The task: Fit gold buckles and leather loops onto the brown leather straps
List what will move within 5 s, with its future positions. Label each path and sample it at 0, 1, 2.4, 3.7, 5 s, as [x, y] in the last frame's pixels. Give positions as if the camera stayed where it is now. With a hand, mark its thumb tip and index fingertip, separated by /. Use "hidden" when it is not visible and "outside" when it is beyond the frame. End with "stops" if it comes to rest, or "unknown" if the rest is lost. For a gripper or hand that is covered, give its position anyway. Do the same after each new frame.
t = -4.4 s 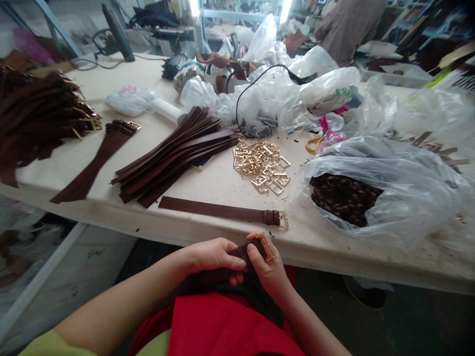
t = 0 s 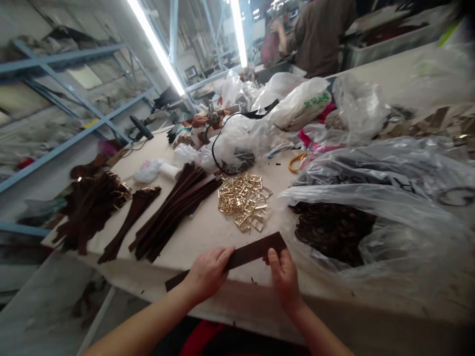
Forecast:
brown leather strap: [233, 259] [212, 320] [208, 302] [193, 318] [190, 301]
left hand: [225, 269]/[235, 249] [211, 338]/[216, 328] [225, 276]/[231, 282] [216, 277]/[223, 290] [205, 269]/[211, 275]
right hand: [272, 252]/[268, 251] [250, 288]/[247, 284] [249, 263]/[247, 247] [227, 263]/[226, 260] [249, 230]/[249, 231]

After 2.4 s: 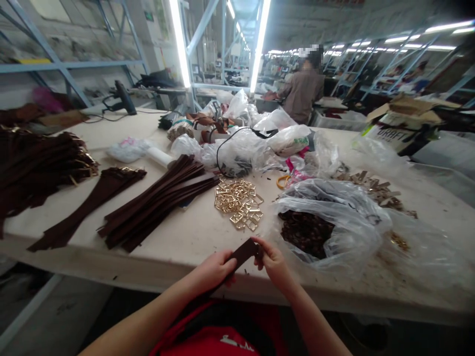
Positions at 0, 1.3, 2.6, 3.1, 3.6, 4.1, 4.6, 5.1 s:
brown leather strap: [217, 284] [198, 301] [199, 283] [189, 284] [192, 279] [183, 284] [182, 292] [186, 289]
gold buckle: hidden hidden hidden [244, 225] [220, 246] [217, 254] [222, 258] [234, 248]
left hand: [240, 258]/[240, 265] [229, 260]/[231, 274] [220, 252]/[219, 260] [216, 256]/[216, 249] [216, 249]/[215, 251] [213, 250]/[212, 251] [217, 259]/[217, 258] [213, 255]/[216, 258]
right hand: [257, 250]/[252, 238] [237, 249]/[231, 248] [249, 226]/[247, 227] [244, 226]/[243, 227] [222, 248]/[224, 247] [217, 265]/[220, 267] [219, 264]/[223, 250] [234, 250]/[238, 242]

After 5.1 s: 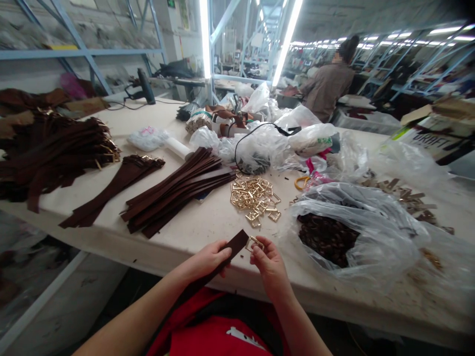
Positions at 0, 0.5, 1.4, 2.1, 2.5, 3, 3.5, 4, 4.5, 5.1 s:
brown leather strap: [206, 280] [208, 284] [210, 283] [211, 285] [213, 290] [213, 293] [223, 278] [222, 279] [222, 281] [221, 284]
gold buckle: [255, 245] [255, 248] [245, 253] [239, 259] [238, 261] [240, 264] [239, 259] [238, 260] [240, 259] [241, 262]
left hand: [234, 250]/[235, 253] [238, 257]/[238, 261] [240, 266]/[242, 271] [242, 265]/[242, 273] [241, 270]/[238, 275] [245, 272]/[241, 276] [245, 262]/[246, 259] [247, 264]/[244, 266] stops
right hand: [255, 247]/[258, 240] [255, 249]/[257, 243] [248, 252]/[247, 249] [246, 258]/[242, 255] [246, 266]/[245, 261] [247, 261]/[246, 257] [257, 267]/[250, 257] [312, 232]/[309, 229] [320, 227]/[317, 219] [314, 232]/[314, 229]

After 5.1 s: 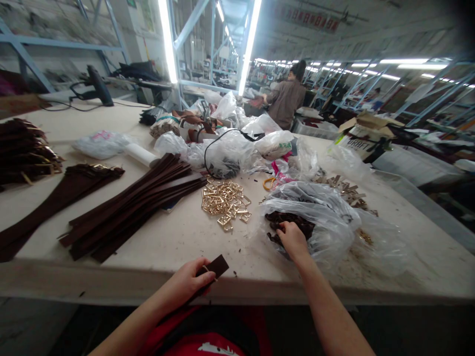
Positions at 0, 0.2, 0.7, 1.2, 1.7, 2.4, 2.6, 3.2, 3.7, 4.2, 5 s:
brown leather strap: [186, 302] [186, 302] [185, 304] [183, 308] [181, 308] [181, 310] [181, 310] [182, 309] [180, 310] [189, 301] [188, 304]
small brown leather loop: hidden hidden hidden hidden hidden hidden hidden hidden [278, 224] [227, 260] [218, 264]
left hand: [216, 274]/[214, 277] [215, 275]/[214, 277] [214, 278]/[213, 279] [212, 279]/[211, 280] [211, 279]/[211, 281] [211, 281]/[211, 281] [212, 281]/[212, 281] [212, 280]/[211, 282] [212, 279]/[212, 281] [214, 273]/[214, 274] [209, 278]/[213, 262]
right hand: [279, 230]/[279, 227] [278, 232]/[279, 230] [274, 235]/[277, 237] [276, 233]/[278, 236] [275, 232]/[278, 234] [277, 233]/[278, 231] [277, 233]/[278, 231] [277, 233]/[279, 233] [279, 228]/[279, 226] [228, 256]/[231, 262] [218, 261]/[215, 267]

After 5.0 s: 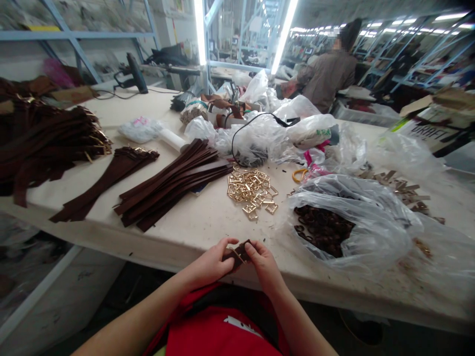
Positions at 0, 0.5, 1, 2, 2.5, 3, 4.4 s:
brown leather strap: [217, 279] [216, 280] [209, 280] [213, 285] [210, 287] [208, 289] [207, 292]
gold buckle: [235, 253] [238, 256] [248, 245] [262, 250] [260, 253] [258, 257] [252, 261]
small brown leather loop: [246, 248] [243, 257] [243, 254] [245, 259] [243, 262] [242, 264] [238, 268]
left hand: [237, 260]/[240, 246] [238, 261]/[242, 245] [238, 264]/[237, 267] [239, 259]/[243, 258] [246, 265]/[240, 264] [247, 264]/[240, 265] [236, 286]/[233, 288]
right hand: [246, 245]/[242, 250] [241, 255]/[236, 254] [248, 251]/[245, 253] [245, 252]/[243, 252] [244, 254]/[241, 254] [242, 257]/[240, 257] [243, 259]/[242, 257]

